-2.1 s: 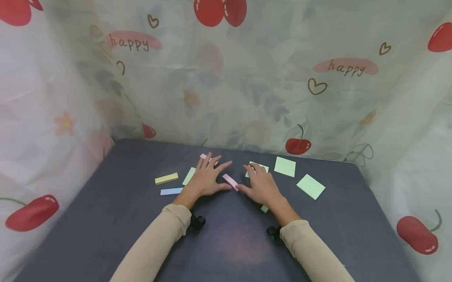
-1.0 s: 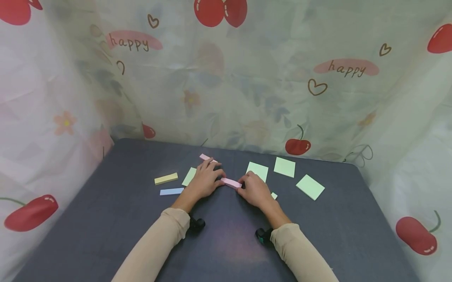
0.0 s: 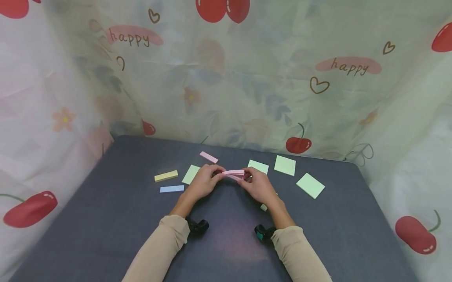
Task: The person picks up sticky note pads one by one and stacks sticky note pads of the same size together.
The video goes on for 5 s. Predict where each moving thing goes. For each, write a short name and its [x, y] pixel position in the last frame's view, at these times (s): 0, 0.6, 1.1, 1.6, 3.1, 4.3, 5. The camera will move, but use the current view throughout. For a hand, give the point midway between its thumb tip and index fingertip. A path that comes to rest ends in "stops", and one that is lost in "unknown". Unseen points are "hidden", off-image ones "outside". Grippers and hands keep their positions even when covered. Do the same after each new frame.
narrow pink sticky note pad: [233, 174] [236, 176] [242, 181] [244, 186] stops
narrow green sticky note pad: [266, 205] [266, 205] [266, 205] [266, 205] [266, 205] [268, 201] [266, 189]
left hand: [226, 172] [228, 174] [234, 179] [236, 183] stops
right hand: [239, 175] [242, 175] [247, 182] [249, 187] [265, 188] [269, 198] [268, 190]

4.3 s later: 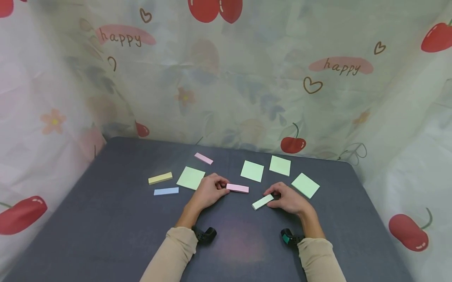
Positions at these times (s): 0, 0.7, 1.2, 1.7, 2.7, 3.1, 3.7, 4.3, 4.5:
narrow green sticky note pad: [263, 201] [261, 189] [259, 181] [255, 180] [248, 176] [245, 177] [243, 177] [242, 182] [241, 183]
right hand: [265, 198] [264, 190] [261, 179] [257, 175] [249, 172] [249, 173] [248, 175] [248, 181] [247, 183]

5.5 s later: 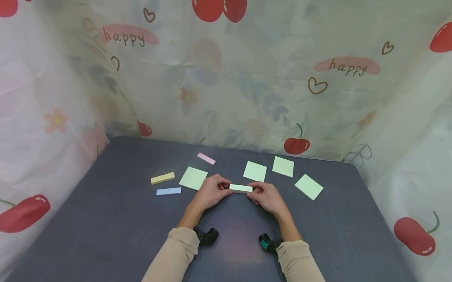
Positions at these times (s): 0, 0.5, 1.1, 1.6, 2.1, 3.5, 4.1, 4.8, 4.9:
narrow pink sticky note pad: [206, 158] [206, 158] [206, 158] [206, 158] [206, 158] [207, 161] [209, 158] [220, 156] [222, 157]
left hand: [232, 186] [232, 186] [230, 184] [218, 167] [211, 158] [203, 158] [204, 157] [215, 158] [217, 158]

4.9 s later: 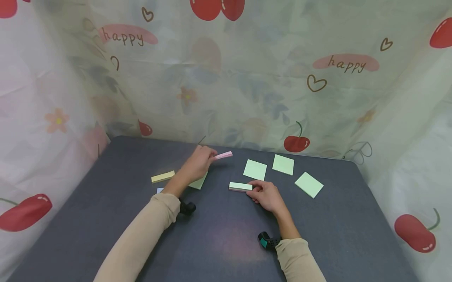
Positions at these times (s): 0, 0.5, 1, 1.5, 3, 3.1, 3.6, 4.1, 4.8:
narrow pink sticky note pad: [222, 156] [229, 163] [233, 166] [237, 171] [241, 180] [241, 180] [241, 185] stops
left hand: [217, 157] [225, 164] [229, 169] [231, 171] [235, 178] [236, 179] [236, 181] stops

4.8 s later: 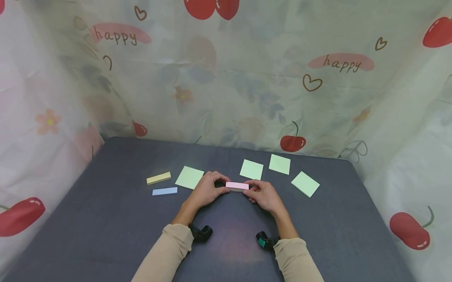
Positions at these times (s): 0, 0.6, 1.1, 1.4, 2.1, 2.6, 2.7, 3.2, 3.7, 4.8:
narrow yellow sticky note pad: [158, 178] [158, 178] [158, 178] [158, 178] [158, 178] [158, 178] [158, 178] [159, 177] [158, 175] [189, 164]
left hand: [230, 184] [231, 181] [220, 172] unknown

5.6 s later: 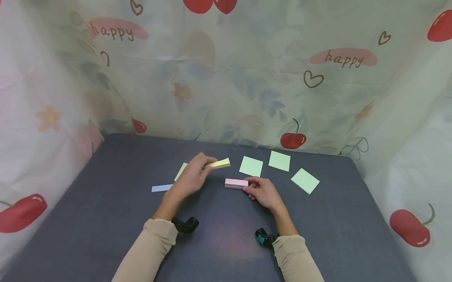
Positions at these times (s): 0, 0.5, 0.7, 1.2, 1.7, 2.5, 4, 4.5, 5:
narrow yellow sticky note pad: [218, 164] [228, 168] [231, 170] [233, 172] [234, 173] [238, 180] stops
left hand: [216, 164] [225, 169] [227, 170] [228, 171] [228, 172] [235, 178] [233, 177] [220, 169] [198, 169]

